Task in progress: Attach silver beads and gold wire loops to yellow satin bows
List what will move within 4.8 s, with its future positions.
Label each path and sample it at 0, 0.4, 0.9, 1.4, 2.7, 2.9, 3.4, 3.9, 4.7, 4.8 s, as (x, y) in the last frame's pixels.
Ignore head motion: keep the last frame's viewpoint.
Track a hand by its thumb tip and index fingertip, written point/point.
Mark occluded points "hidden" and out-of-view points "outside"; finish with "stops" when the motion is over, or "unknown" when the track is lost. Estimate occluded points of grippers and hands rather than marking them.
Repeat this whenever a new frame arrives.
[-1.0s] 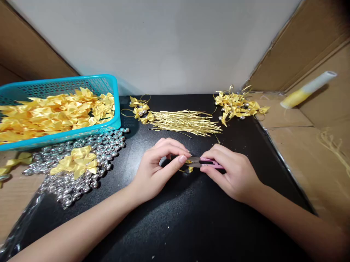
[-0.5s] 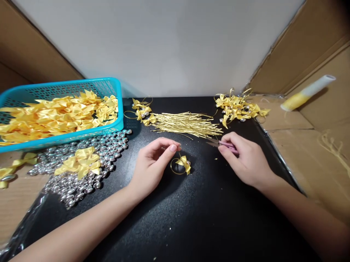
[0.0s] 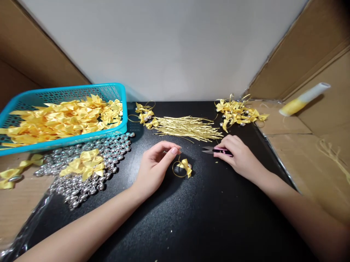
yellow satin bow with silver bead and gold wire loop: (185, 167) (190, 174) (191, 175) (191, 179) (193, 181) (191, 170) (197, 167) (198, 178) (196, 168) (193, 164)
left hand: (178, 149)/(180, 152) (190, 164)/(194, 165) (191, 165)/(192, 168) (191, 167)/(193, 167) (195, 178)/(194, 180) (192, 168)/(191, 170) (193, 171)/(191, 164) (196, 172)/(199, 169) (196, 164)/(191, 170) (194, 162)/(188, 166)
right hand: (214, 154)/(217, 152) (202, 170)/(198, 159) (193, 168)/(191, 173) (195, 171)/(190, 179) (196, 163)/(192, 163) (198, 159)/(195, 157) (199, 160)/(196, 153) (200, 164)/(194, 161) (209, 163)/(208, 165) (210, 160)/(210, 160)

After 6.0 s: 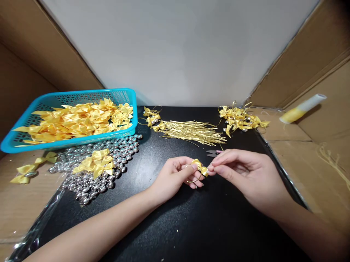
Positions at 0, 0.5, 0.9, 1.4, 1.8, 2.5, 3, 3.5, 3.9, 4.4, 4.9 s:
yellow satin bow with silver bead and gold wire loop: (200, 169) (195, 159) (196, 159) (197, 164) (196, 168) (195, 162) (194, 164) (193, 162) (195, 165) stops
left hand: (202, 165)/(201, 172) (195, 157)/(196, 159) (194, 158)/(197, 159) (202, 166)/(203, 164) (205, 171)/(203, 170) (197, 162)/(196, 165) (199, 163)/(196, 169) (198, 162)/(194, 168) (198, 163)/(196, 171) stops
right hand: (212, 168)/(212, 170) (197, 181)/(195, 183) (202, 170)/(201, 171) (204, 165)/(200, 165) (200, 165)/(197, 166) (199, 171)/(202, 169) (204, 165)/(204, 170) (208, 169)/(209, 170) (212, 164)/(202, 170) (209, 168)/(208, 175) (205, 165)/(204, 169)

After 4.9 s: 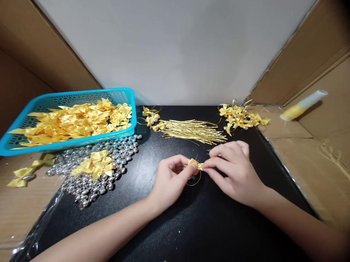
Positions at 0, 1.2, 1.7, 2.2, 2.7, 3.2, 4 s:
yellow satin bow with silver bead and gold wire loop: (195, 165) (196, 162) (197, 164) (189, 155) (192, 159) stops
left hand: (199, 163)/(198, 171) (198, 161)/(195, 167) (201, 167)/(195, 169) (191, 155)/(185, 158) (190, 156)/(190, 155) (195, 159)/(193, 157) (193, 159)/(191, 152)
right hand: (207, 164)/(205, 168) (208, 164)/(207, 167) (205, 165)/(201, 159) (208, 163)/(206, 164) (206, 167)/(203, 166) (215, 156)/(211, 155) (217, 161)/(215, 155)

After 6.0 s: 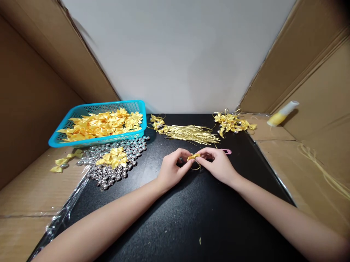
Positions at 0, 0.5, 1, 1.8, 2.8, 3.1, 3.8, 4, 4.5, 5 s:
left hand: (193, 161)/(191, 158) (195, 158)/(189, 161) (195, 160)/(191, 162) (196, 161)/(192, 163) (194, 158)/(191, 162) (193, 156)/(191, 160) (194, 168)/(192, 174) (194, 170)/(195, 177) stops
right hand: (195, 159)/(194, 158) (196, 159)/(196, 162) (196, 159)/(197, 155) (195, 164)/(197, 164) (196, 160)/(196, 163) (200, 157)/(201, 160) (202, 149)/(205, 151) (201, 151)/(204, 152) (204, 147)/(207, 147) (205, 147)/(204, 142)

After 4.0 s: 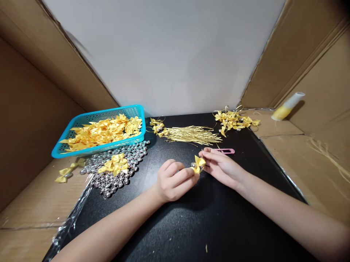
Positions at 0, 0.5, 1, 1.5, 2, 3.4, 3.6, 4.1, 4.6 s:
left hand: (196, 173)/(197, 181) (197, 174)/(197, 181) (196, 174)/(197, 180) (194, 172)/(194, 179) (197, 177)/(197, 184) (200, 167)/(197, 160) (193, 159)/(193, 151) (195, 172)/(199, 161) (191, 164)/(195, 164)
right hand: (201, 153)/(205, 153) (205, 149)/(208, 148) (206, 149)/(205, 143) (199, 157)/(204, 158) (197, 163)/(202, 160) (199, 160)/(203, 159) (207, 148)/(207, 147) (202, 156)/(201, 150) (199, 161)/(196, 159)

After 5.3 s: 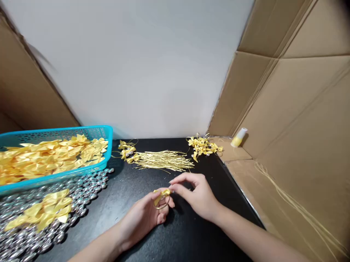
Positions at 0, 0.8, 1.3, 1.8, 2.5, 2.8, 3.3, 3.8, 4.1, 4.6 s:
yellow satin bow with silver bead and gold wire loop: (163, 194) (163, 197) (162, 194) (174, 196) (171, 199) (171, 197) (173, 199) (172, 196) (170, 194) (166, 193)
left hand: (165, 191)/(172, 195) (165, 196)/(172, 198) (164, 192)/(173, 196) (170, 195)/(177, 195) (175, 195)/(177, 202) (173, 194)/(174, 199) (176, 200)/(175, 205) (174, 197)/(172, 204) (173, 196)/(170, 204) (168, 194)/(165, 200)
right hand: (172, 186)/(170, 187) (172, 192)/(170, 198) (172, 190)/(169, 195) (178, 180)/(175, 181) (174, 182)/(173, 182) (179, 177)/(178, 176) (176, 179)/(175, 179) (178, 178)/(179, 175) (178, 180)/(179, 177) (172, 195)/(167, 197)

